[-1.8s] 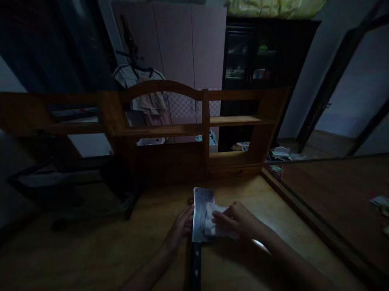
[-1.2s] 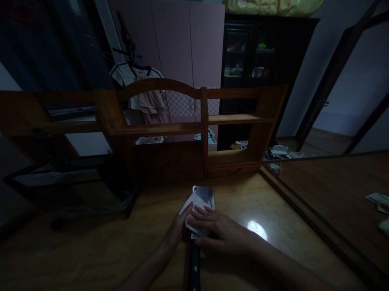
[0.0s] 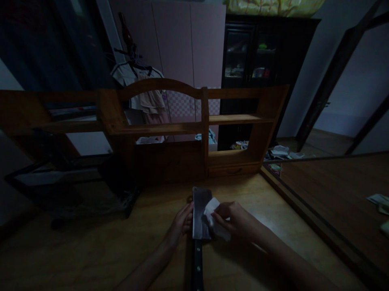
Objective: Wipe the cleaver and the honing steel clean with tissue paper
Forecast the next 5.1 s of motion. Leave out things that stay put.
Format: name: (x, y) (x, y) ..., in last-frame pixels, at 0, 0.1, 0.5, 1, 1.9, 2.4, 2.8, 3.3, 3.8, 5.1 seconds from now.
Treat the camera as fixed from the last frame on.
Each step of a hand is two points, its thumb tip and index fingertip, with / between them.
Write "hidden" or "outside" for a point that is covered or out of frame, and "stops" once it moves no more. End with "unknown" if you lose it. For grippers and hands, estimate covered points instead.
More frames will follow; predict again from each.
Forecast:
white tissue paper: (214, 216) (212, 216) (194, 213) (190, 217) (193, 231) (199, 229) (190, 231) (210, 237) hidden (196, 201)
right hand: (216, 216)/(219, 226) (215, 217)/(215, 226) (206, 234)/(195, 222) (204, 244)/(190, 223) (205, 241)/(196, 244) (210, 240)/(204, 243) (204, 245)/(192, 247) (213, 227)/(217, 239) unknown

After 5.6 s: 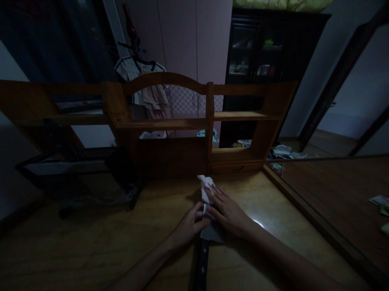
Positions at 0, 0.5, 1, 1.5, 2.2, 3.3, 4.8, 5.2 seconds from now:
white tissue paper: (207, 189) (218, 190) (213, 187) (205, 189) (219, 195) (214, 201) (212, 188) (220, 184)
right hand: (210, 211)/(207, 189) (217, 202)/(212, 193) (211, 210)/(211, 189) (209, 213)/(205, 190) (211, 214)/(211, 199) (204, 227)/(205, 216) (210, 212)/(208, 190) (213, 206)/(219, 184)

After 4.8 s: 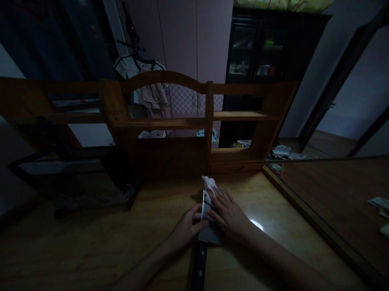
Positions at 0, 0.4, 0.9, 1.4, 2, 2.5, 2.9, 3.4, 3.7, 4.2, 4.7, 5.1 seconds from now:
steel cleaver with black handle: (207, 230) (207, 228) (208, 228) (208, 229) (209, 227) (208, 228) (208, 228) (205, 226) (200, 222) stops
white tissue paper: (210, 188) (219, 184) (207, 185) (206, 184) (219, 185) (223, 192) (221, 186) (218, 185) (208, 193) (195, 201) (205, 192) (209, 192)
left hand: (211, 221)/(211, 211) (210, 219)/(211, 209) (211, 220)/(211, 206) (211, 220)/(211, 203) (210, 220)/(211, 204) (210, 220)/(211, 205) (210, 220)/(210, 206) (207, 217)/(207, 207) (202, 211)/(199, 201) (192, 202)/(195, 200) (189, 199)/(200, 204) (189, 199)/(200, 205)
right hand: (209, 214)/(207, 191) (211, 207)/(218, 184) (205, 217)/(208, 188) (206, 211)/(206, 185) (213, 203)/(217, 184) (208, 216)/(218, 191) (210, 212)/(220, 184) (212, 208)/(217, 184) (208, 220)/(208, 193) (202, 235)/(197, 202) (205, 218)/(202, 195) (207, 213)/(208, 191)

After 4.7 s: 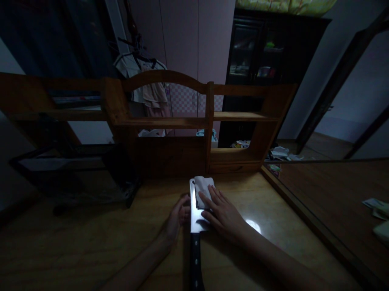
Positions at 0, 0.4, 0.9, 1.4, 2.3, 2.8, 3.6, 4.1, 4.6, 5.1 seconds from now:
white tissue paper: (204, 191) (208, 190) (206, 192) (200, 198) (207, 192) (205, 195) (206, 192) (203, 197) (203, 206) (202, 194)
left hand: (188, 197)/(199, 203) (188, 197)/(199, 203) (189, 197)/(200, 204) (189, 198)/(198, 202) (189, 199)/(199, 202) (189, 199)/(197, 200) (194, 202)/(196, 204) (191, 202)/(191, 202) (188, 198)/(191, 199) (190, 198)/(196, 197)
right hand: (204, 215)/(202, 193) (206, 211)/(207, 189) (204, 216)/(206, 189) (200, 231)/(194, 203) (207, 212)/(209, 188) (207, 213)/(203, 194) (209, 209)/(206, 189) (206, 213)/(201, 196) (209, 212)/(200, 207) (206, 212)/(203, 192)

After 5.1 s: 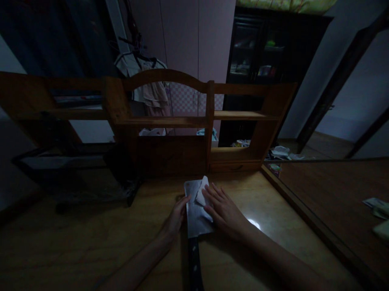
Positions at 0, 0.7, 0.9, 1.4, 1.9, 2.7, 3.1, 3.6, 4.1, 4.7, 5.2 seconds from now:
white tissue paper: (202, 192) (199, 196) (199, 196) (193, 206) (191, 208) (203, 196) (192, 210) (197, 199) (201, 195) (189, 214) (190, 213)
right hand: (207, 210)/(203, 191) (201, 233)/(198, 198) (200, 239)/(195, 201) (195, 260)/(182, 221) (195, 241)/(183, 219) (198, 228)/(196, 196) (195, 252)/(187, 211) (198, 227)/(193, 200) (199, 226)/(201, 193) (195, 260)/(186, 213) (195, 242)/(186, 212)

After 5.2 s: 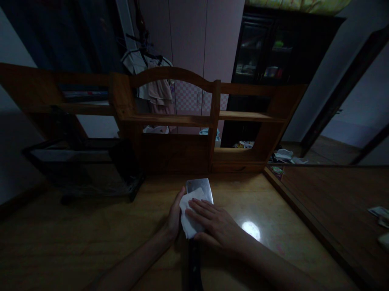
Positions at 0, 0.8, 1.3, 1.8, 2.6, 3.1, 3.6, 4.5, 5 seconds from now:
white tissue paper: (193, 212) (198, 208) (196, 207) (190, 215) (201, 212) (190, 215) (205, 203) (190, 212) (199, 205)
left hand: (188, 191)/(200, 195) (186, 191)/(195, 191) (187, 194)/(190, 191) (187, 192)/(192, 194) (187, 194)/(193, 193) (188, 194)/(192, 197) (188, 195)/(192, 194) (189, 194)/(192, 198) (187, 194)/(191, 194)
right hand: (196, 241)/(189, 211) (201, 234)/(196, 213) (197, 236)/(192, 209) (195, 253)/(187, 214) (203, 225)/(198, 222) (196, 241)/(187, 216) (203, 221)/(200, 209) (196, 242)/(185, 219) (205, 217)/(196, 212)

